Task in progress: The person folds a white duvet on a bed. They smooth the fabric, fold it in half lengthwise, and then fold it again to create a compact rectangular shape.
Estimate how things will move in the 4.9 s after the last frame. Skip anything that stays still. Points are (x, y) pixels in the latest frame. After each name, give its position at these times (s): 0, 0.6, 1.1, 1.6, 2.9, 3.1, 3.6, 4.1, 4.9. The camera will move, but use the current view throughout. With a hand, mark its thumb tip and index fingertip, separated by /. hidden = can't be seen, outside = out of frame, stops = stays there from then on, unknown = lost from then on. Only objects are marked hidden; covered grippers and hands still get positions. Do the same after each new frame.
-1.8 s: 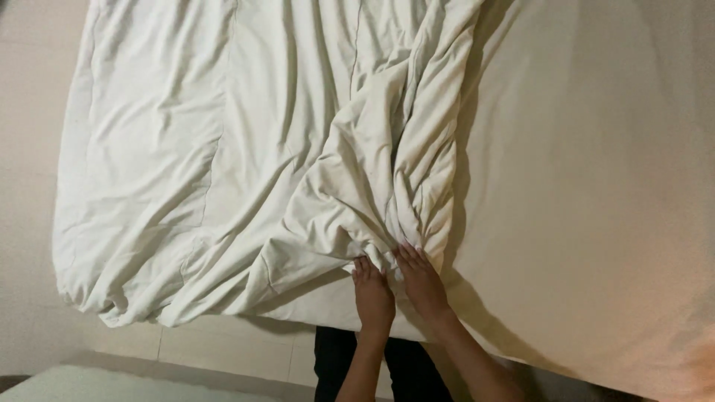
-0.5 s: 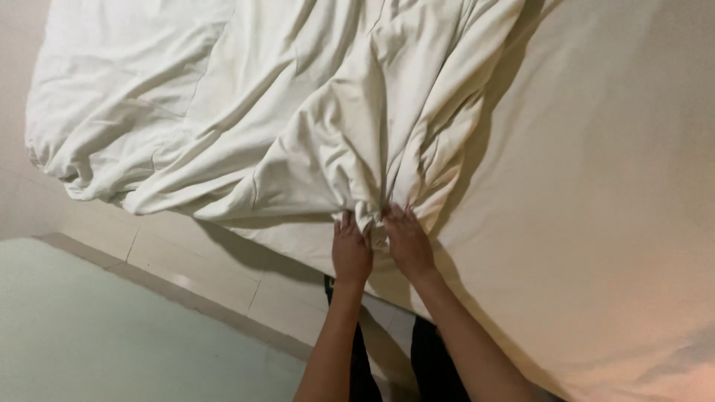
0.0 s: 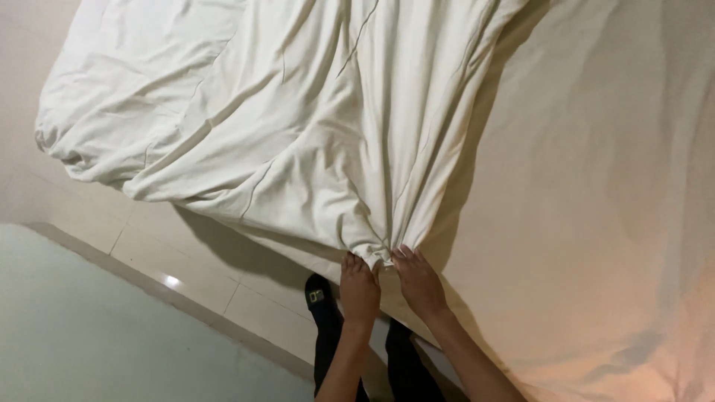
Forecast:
white duvet: (290, 106) (285, 70) outside stops
left hand: (377, 263)/(362, 259) (389, 286)/(370, 282) (378, 284)/(352, 257) (372, 301)/(324, 265) (234, 204)/(182, 127) (213, 192)/(161, 111) (43, 216)/(24, 160) outside outside
right hand: (397, 264)/(393, 254) (409, 291)/(404, 279) (397, 282)/(401, 253) (452, 328)/(456, 275) (332, 231)/(364, 138) (303, 221)/(334, 132) (91, 260)/(102, 190) (38, 282)/(25, 289) outside

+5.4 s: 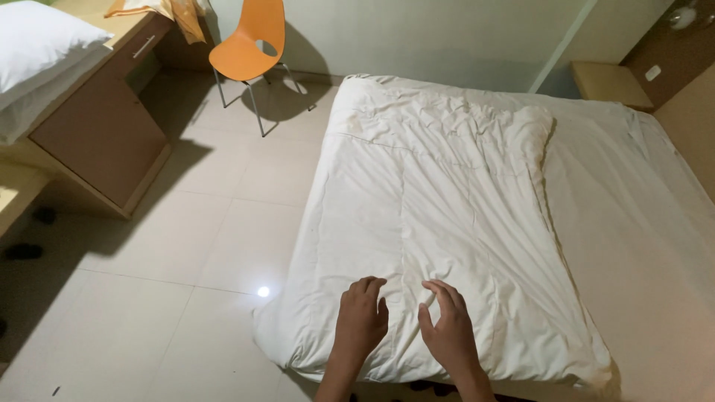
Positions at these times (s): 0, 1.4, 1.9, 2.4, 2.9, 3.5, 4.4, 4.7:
left hand: (382, 302)/(383, 280) (234, 283)/(241, 262) (224, 276)/(228, 240) (187, 236)/(199, 212) (186, 243)/(204, 230) (169, 204)/(186, 192) (164, 191)/(179, 181) (169, 164)/(184, 158)
right hand: (422, 306)/(425, 284) (283, 297)/(319, 264) (272, 286)/(325, 263) (213, 271)/(258, 253) (220, 269)/(261, 255) (191, 240)/(222, 227) (172, 205)/(190, 196) (174, 187)/(193, 180)

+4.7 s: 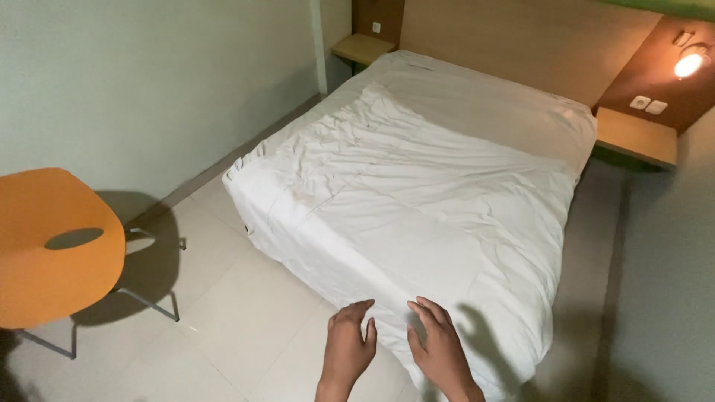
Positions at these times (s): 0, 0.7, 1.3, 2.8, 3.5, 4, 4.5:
left hand: (371, 320)/(371, 302) (304, 311)/(308, 294) (257, 276)/(263, 259) (210, 230)/(220, 218) (144, 191)/(156, 180) (156, 163)/(167, 153) (177, 154)/(186, 143)
right hand: (411, 328)/(411, 304) (346, 324)/(356, 295) (294, 285)/(303, 257) (236, 236)/(250, 211) (154, 204)/(177, 188) (163, 172)/(183, 156) (186, 163)/(204, 147)

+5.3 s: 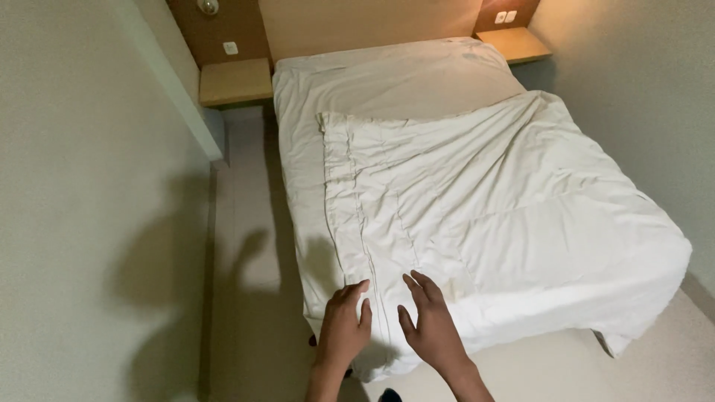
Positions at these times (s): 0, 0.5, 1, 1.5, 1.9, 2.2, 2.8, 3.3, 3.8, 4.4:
left hand: (366, 302)/(366, 282) (321, 279)/(320, 259) (284, 264)/(291, 247) (285, 257)/(290, 253) (289, 233)/(296, 223) (272, 201)/(281, 192) (246, 162)/(256, 152) (251, 137)/(261, 126) (256, 114)/(269, 107) (267, 108)/(279, 104)
right hand: (401, 308)/(406, 277) (346, 288)/(353, 257) (303, 281)/(320, 253) (302, 263)/(316, 236) (303, 247)/(317, 221) (284, 218)/(300, 195) (254, 170)/(268, 152) (255, 138)/(268, 120) (253, 122)/(269, 109) (267, 111)/(282, 101)

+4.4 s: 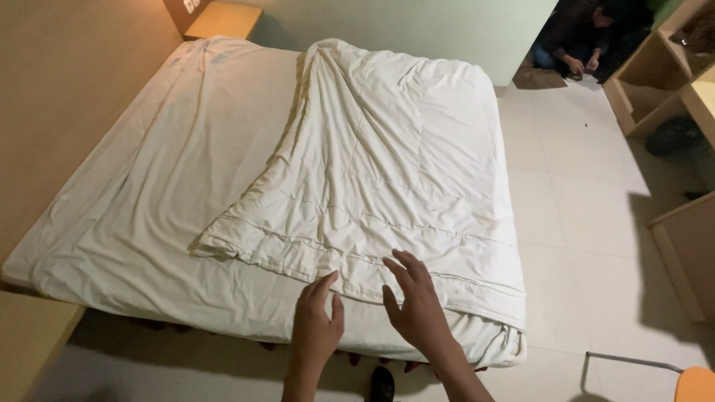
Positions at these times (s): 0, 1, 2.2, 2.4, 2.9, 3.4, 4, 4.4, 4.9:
white duvet: (385, 184) (385, 184) (385, 184) (385, 184) (385, 184) (385, 184) (385, 184) (266, 205) (260, 210)
left hand: (338, 294)/(336, 273) (219, 264)/(220, 244) (202, 222)/(205, 204) (169, 205)/(173, 187) (137, 190)/(143, 174) (177, 184)/(176, 172) (224, 215)/(221, 203) (229, 224)/(218, 207) (232, 223)/(223, 203)
right hand: (383, 290)/(385, 259) (243, 269)/(247, 238) (233, 221)/(239, 193) (197, 211)/(205, 183) (177, 194)/(185, 169) (212, 175)/(218, 159) (237, 208)/(241, 193) (235, 224)/(244, 204) (244, 225)/(247, 205)

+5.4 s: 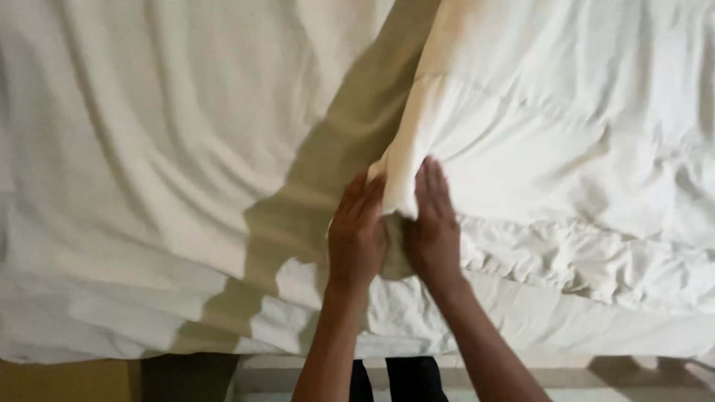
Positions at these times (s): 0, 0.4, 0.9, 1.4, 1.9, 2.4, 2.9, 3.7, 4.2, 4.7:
white duvet: (559, 140) (557, 153) (566, 138) outside stops
left hand: (376, 208)/(382, 176) (329, 277)/(338, 245) (355, 288)/(334, 243) outside unknown
right hand: (407, 213)/(422, 167) (366, 275)/(370, 230) (377, 290)/(385, 232) outside unknown

